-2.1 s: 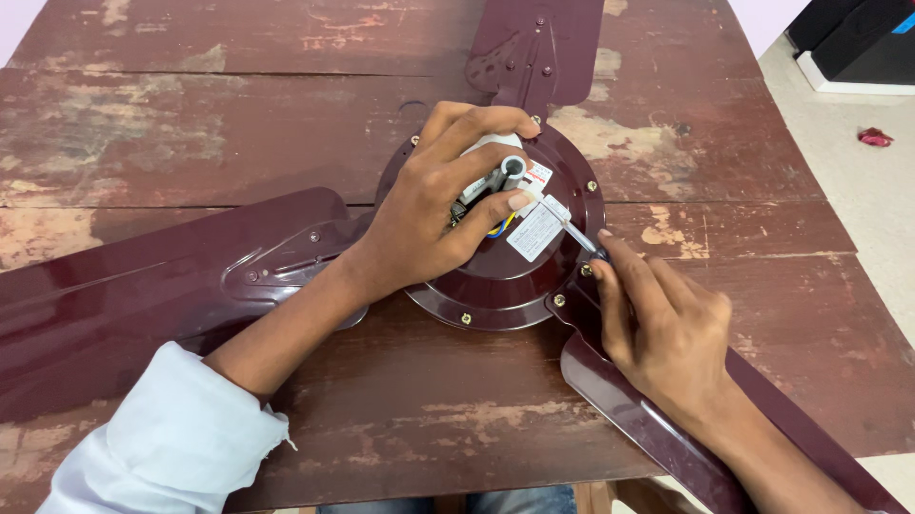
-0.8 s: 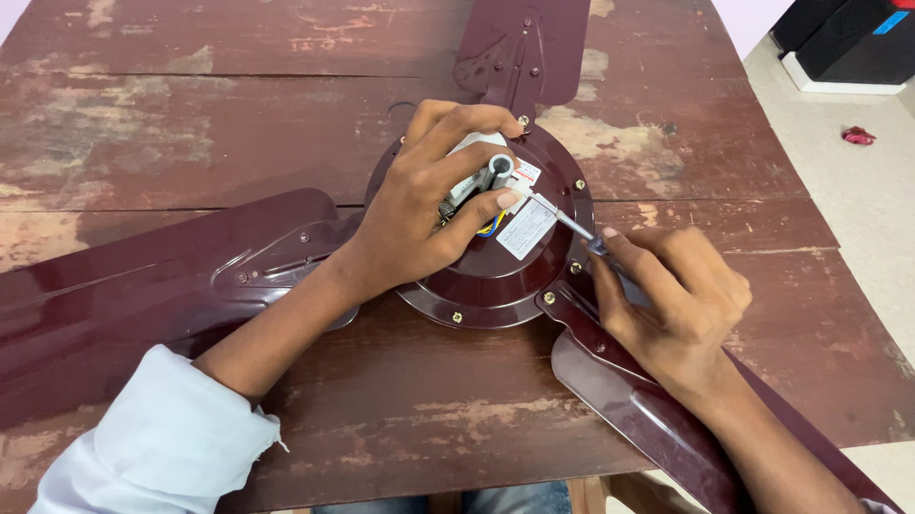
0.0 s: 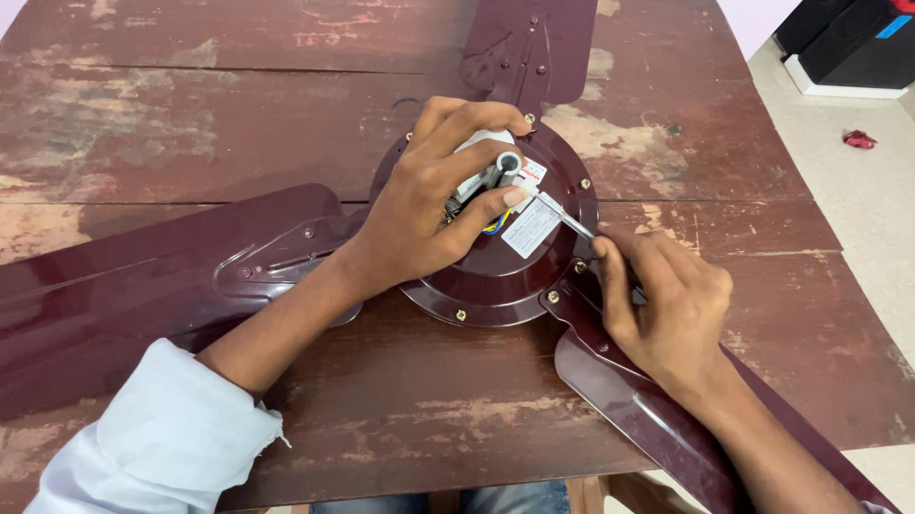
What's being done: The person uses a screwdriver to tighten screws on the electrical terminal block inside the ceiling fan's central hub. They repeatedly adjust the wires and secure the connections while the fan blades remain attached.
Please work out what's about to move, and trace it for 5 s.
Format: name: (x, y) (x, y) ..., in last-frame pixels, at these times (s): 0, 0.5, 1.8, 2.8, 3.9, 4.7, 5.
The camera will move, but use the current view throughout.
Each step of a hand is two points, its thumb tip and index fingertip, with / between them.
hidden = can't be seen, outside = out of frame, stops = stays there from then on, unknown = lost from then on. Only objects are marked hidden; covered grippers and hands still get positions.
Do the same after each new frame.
right hand: (599, 240)/(604, 224) (606, 243)/(608, 230) (589, 263)/(619, 233) (610, 256)/(613, 242) (602, 257)/(605, 234) (601, 261)/(607, 239) (611, 255)/(613, 227)

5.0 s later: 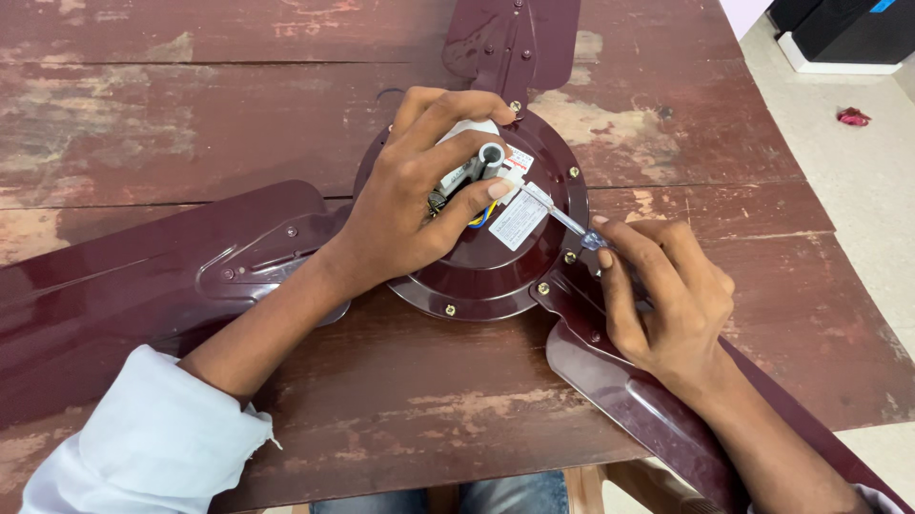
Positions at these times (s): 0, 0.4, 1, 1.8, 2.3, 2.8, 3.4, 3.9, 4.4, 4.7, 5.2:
right hand: (603, 245)/(604, 217) (592, 255)/(606, 231) (596, 253)/(617, 229) (597, 251)/(616, 232) (605, 241)/(609, 224) (599, 245)/(608, 220) (599, 247)/(603, 224) (591, 257)/(613, 232) (599, 257)/(621, 239) (595, 262)/(615, 252) (594, 260)/(611, 250)

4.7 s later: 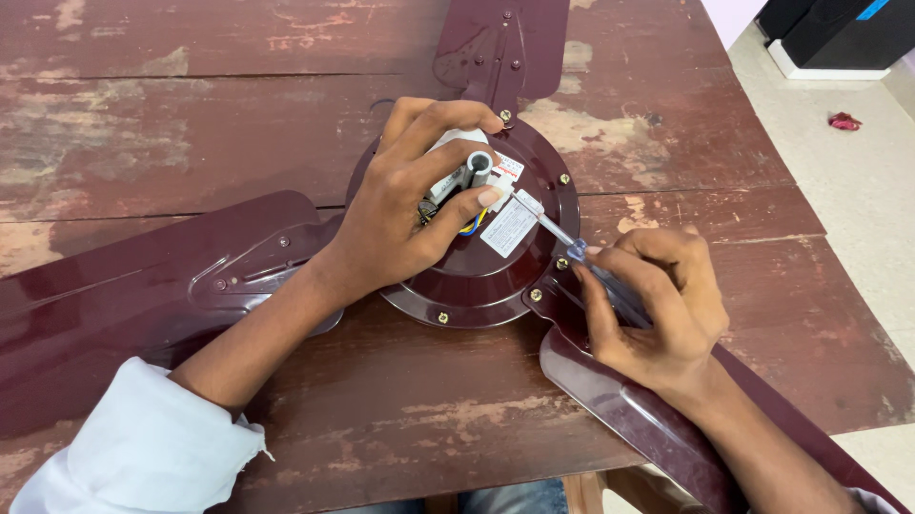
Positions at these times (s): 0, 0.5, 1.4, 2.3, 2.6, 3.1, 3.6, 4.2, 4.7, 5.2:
right hand: (587, 265)/(606, 255) (586, 263)/(602, 253) (615, 258)/(635, 237) (601, 259)/(632, 243) (594, 259)/(627, 235) (611, 245)/(637, 226) (597, 258)/(617, 240) (603, 260)/(617, 255) (598, 259)/(617, 248) (607, 249)/(601, 234)

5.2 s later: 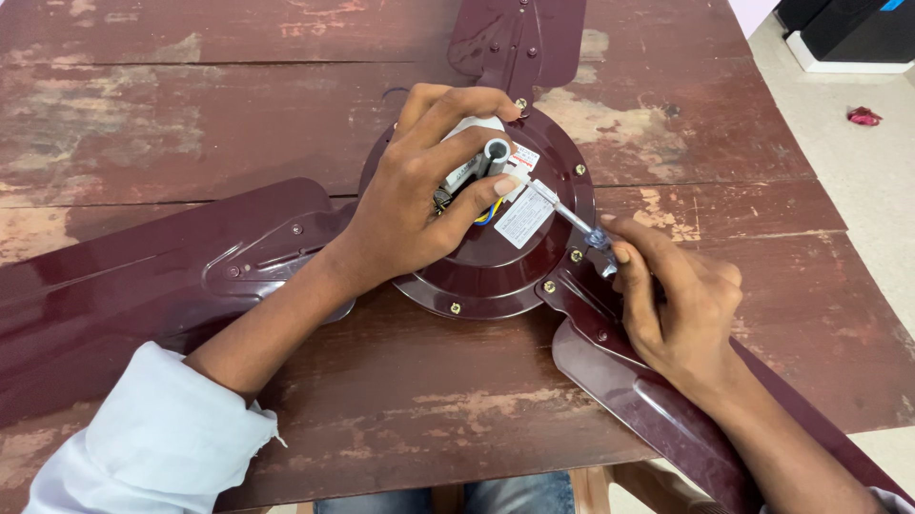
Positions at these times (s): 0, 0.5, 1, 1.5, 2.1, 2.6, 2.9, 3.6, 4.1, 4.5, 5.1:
right hand: (620, 240)/(614, 225) (605, 249)/(623, 238) (629, 252)/(633, 233) (602, 257)/(613, 230) (613, 245)/(633, 235) (624, 247)/(652, 230) (629, 252)/(670, 242) (626, 254)/(655, 244) (625, 254)/(650, 233) (610, 262)/(635, 232) (605, 257)/(627, 240)

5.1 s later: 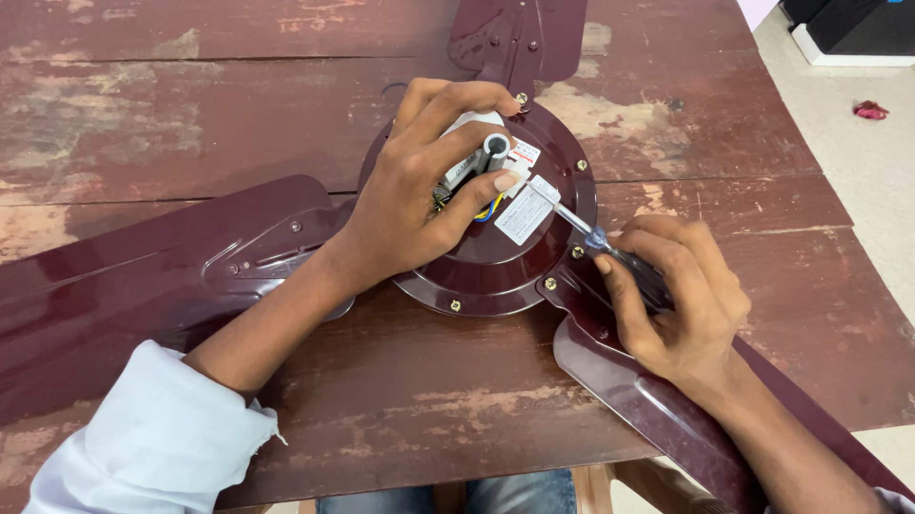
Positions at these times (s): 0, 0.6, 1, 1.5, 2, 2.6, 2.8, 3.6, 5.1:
left hand: (513, 176)/(507, 156) (513, 176)/(508, 154) (507, 171)/(519, 126) (507, 173)/(516, 133) (507, 174)/(515, 139) (507, 175)/(512, 142) stops
right hand: (605, 253)/(627, 236) (616, 242)/(628, 235) (629, 247)/(632, 238) (630, 249)/(632, 242) (633, 244)/(638, 238) (604, 257)/(618, 236) (607, 257)/(620, 235) (602, 254)/(617, 229) (629, 255)/(661, 237)

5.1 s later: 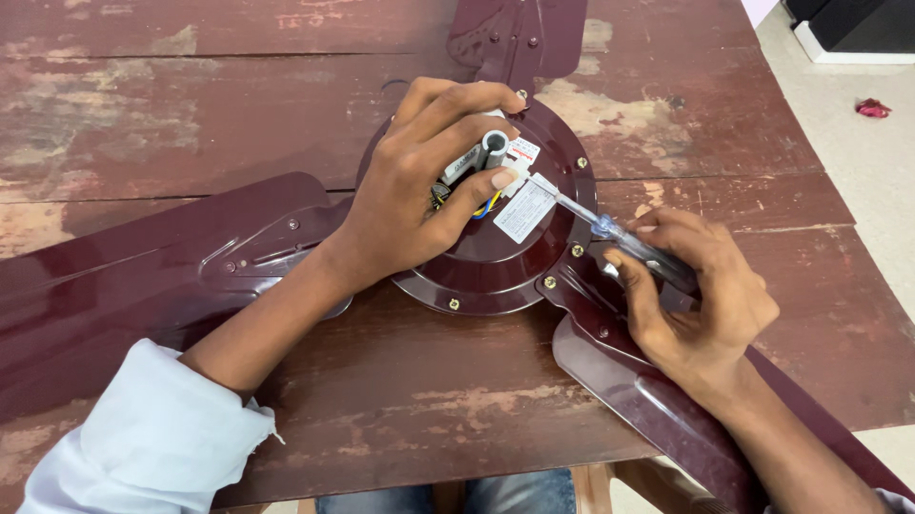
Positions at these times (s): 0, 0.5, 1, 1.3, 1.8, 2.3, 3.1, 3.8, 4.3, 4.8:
right hand: (627, 254)/(660, 235) (591, 268)/(625, 243) (617, 250)/(630, 239) (594, 261)/(615, 242) (608, 251)/(618, 229) (610, 246)/(616, 220) (609, 248)/(613, 218) (596, 251)/(605, 220) (608, 242)/(604, 216) (599, 253)/(592, 217)

